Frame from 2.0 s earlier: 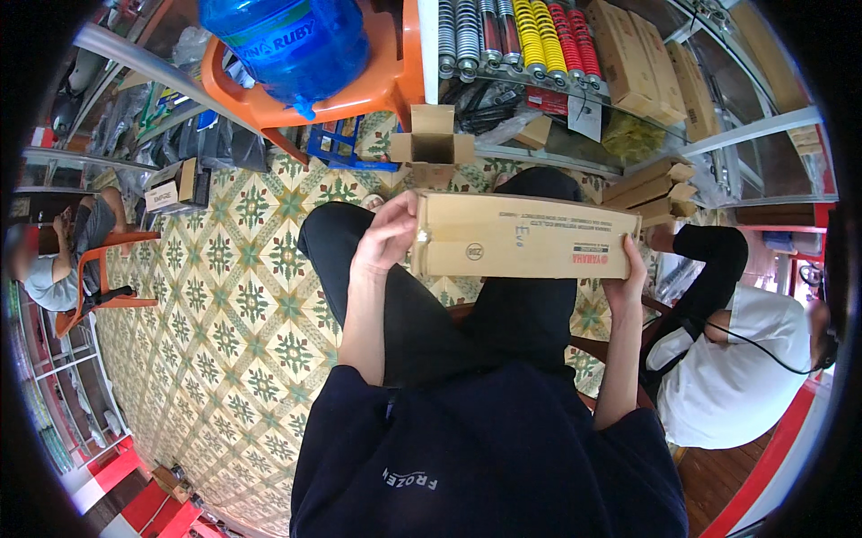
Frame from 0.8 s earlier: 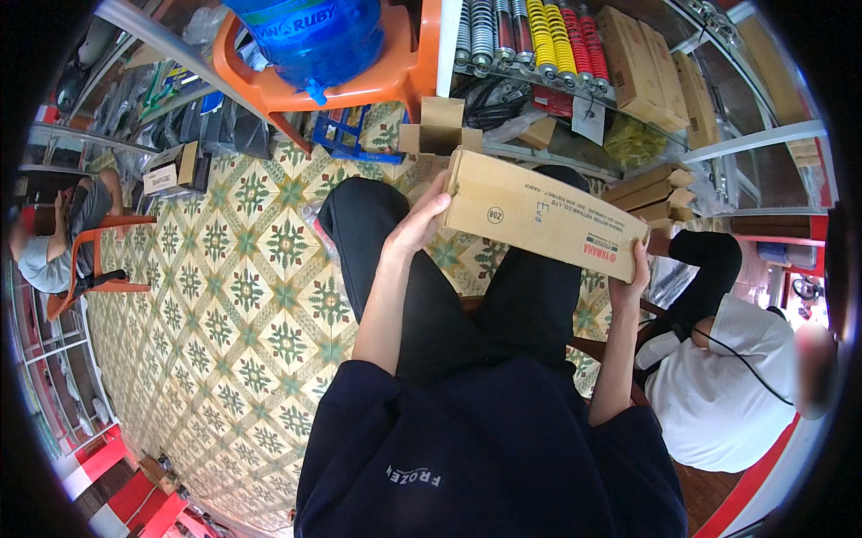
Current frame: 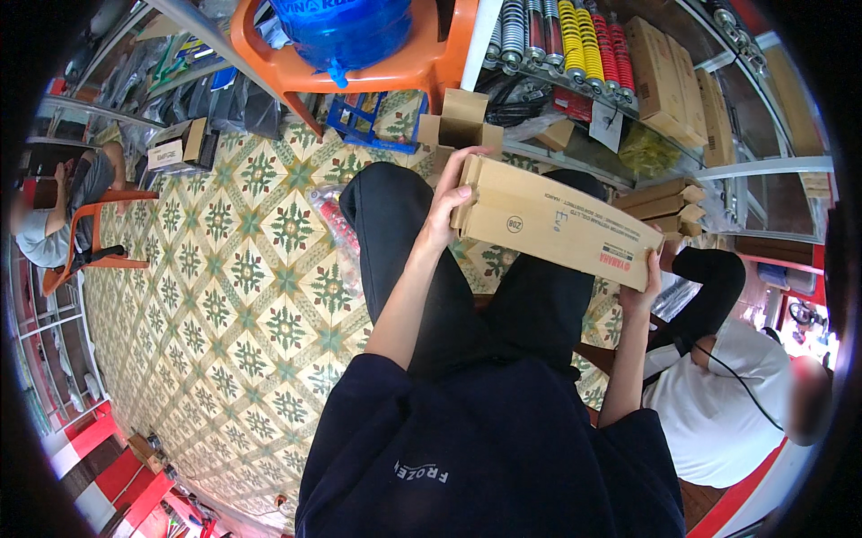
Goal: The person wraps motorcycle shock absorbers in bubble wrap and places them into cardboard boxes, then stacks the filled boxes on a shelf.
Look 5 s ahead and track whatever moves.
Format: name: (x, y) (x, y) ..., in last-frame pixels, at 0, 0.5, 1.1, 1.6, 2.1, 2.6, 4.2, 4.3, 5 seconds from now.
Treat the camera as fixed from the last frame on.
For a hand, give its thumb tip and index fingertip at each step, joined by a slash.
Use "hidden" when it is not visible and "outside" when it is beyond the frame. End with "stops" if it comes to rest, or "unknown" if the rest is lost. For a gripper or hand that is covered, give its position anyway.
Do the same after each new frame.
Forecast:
closed long Yamaha cardboard box: (560, 222) (561, 222) (568, 223) (562, 221) (598, 216) (683, 168) (697, 90) (696, 89) (700, 95)
left hand: (468, 191)/(487, 150) (469, 192)/(491, 151) (485, 201)/(492, 155) (456, 177)/(466, 157) (487, 132)/(509, 130) (660, 116)/(671, 123) (556, 172)/(554, 160) (532, 174)/(530, 162) (475, 232)/(473, 218)
right hand: (655, 252)/(651, 229) (656, 252)/(650, 227) (657, 252)/(652, 227) (658, 253)/(640, 230) (640, 276)/(632, 249) (679, 252)/(671, 231) (684, 116)/(721, 136) (683, 114)/(721, 134) (695, 115)/(725, 135)

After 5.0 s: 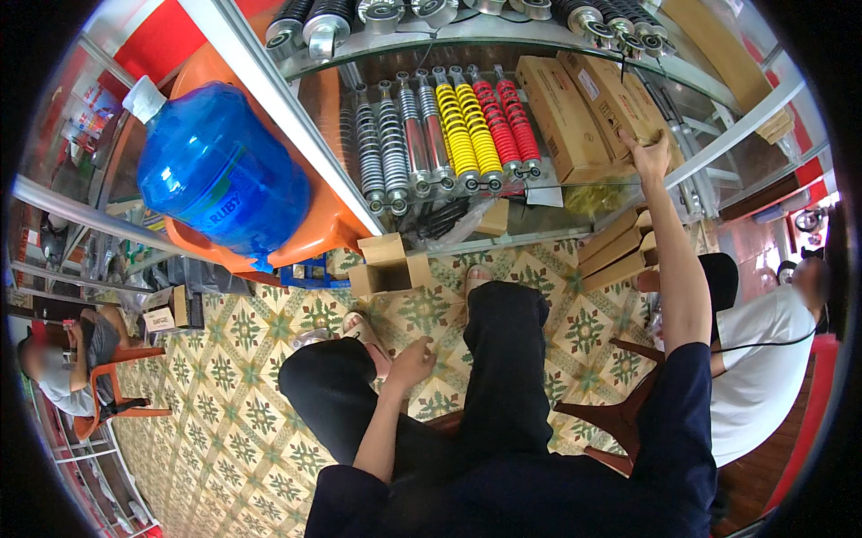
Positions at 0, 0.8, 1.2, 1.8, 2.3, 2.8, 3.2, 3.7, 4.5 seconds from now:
open cardboard box with flaps: (389, 273) (399, 271) (400, 311) (397, 310) (416, 303) (413, 312) (405, 313) (401, 318) (406, 331)
left hand: (435, 354)/(431, 339) (409, 297)/(385, 283) (421, 319)/(409, 315) (425, 342)/(404, 329) (434, 344)/(412, 323) (413, 331)/(404, 318) (407, 332)/(402, 324) (413, 330)/(391, 326) (405, 335)/(399, 332)
right hand: (619, 132)/(660, 131) (487, 290)/(480, 263) (435, 312)/(423, 296) (434, 295)/(438, 265) (445, 296)/(447, 277) (445, 314)/(432, 281) (433, 326)/(426, 284) (433, 337)/(417, 291) (439, 346)/(409, 305)

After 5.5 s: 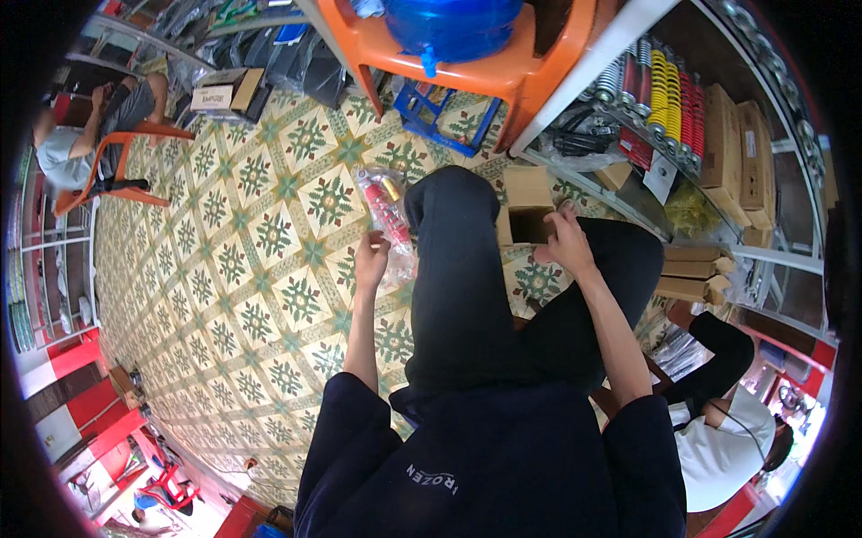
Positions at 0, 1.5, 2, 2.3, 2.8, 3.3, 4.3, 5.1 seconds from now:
open cardboard box with flaps: (529, 219) (543, 242) (535, 241) (530, 239) (527, 241) (517, 237) (503, 226) (503, 221)
red shock absorber in clear plastic wrap: (387, 215) (369, 201) (359, 186) (356, 189) (369, 180) (382, 206) (617, 333) (655, 344)
left hand: (384, 242)/(380, 232) (392, 247)/(399, 251) (368, 221)/(374, 221) (359, 234)/(364, 234) (379, 209)/(384, 211) (370, 226)/(378, 226) (391, 352)/(374, 291) (471, 318)/(465, 291)
right hand: (554, 234)/(550, 218) (548, 263)/(547, 241) (548, 259)/(543, 244) (544, 255)/(540, 239) (540, 258)/(536, 248) (536, 251)/(531, 237) (512, 247)/(517, 226) (512, 247)/(518, 226)

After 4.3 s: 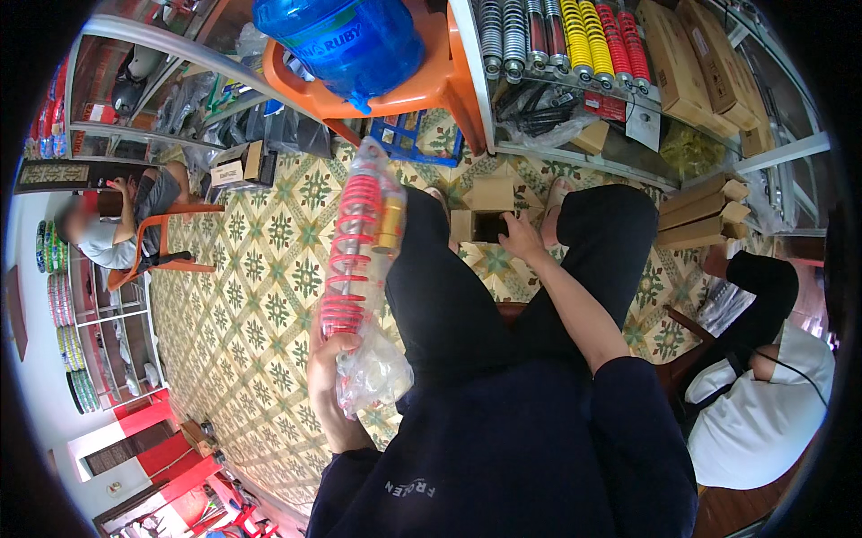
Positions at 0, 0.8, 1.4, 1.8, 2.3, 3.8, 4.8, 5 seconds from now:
red shock absorber in clear plastic wrap: (356, 256) (457, 267) (476, 229) (497, 218) (498, 218) (498, 228) (489, 230) (496, 235)
left hand: (353, 339)/(343, 294) (443, 307)/(439, 285) (467, 253)/(461, 238) (490, 227)/(473, 217) (494, 223)/(480, 214) (500, 230)/(496, 218) (490, 231)/(463, 218) (497, 233)/(477, 219)
right hand: (504, 238)/(504, 217) (503, 238)/(505, 217) (493, 236)/(504, 229) (489, 243)/(493, 235) (496, 244)/(493, 236) (504, 249)/(500, 237) (496, 238)/(500, 221) (502, 250)/(502, 231)

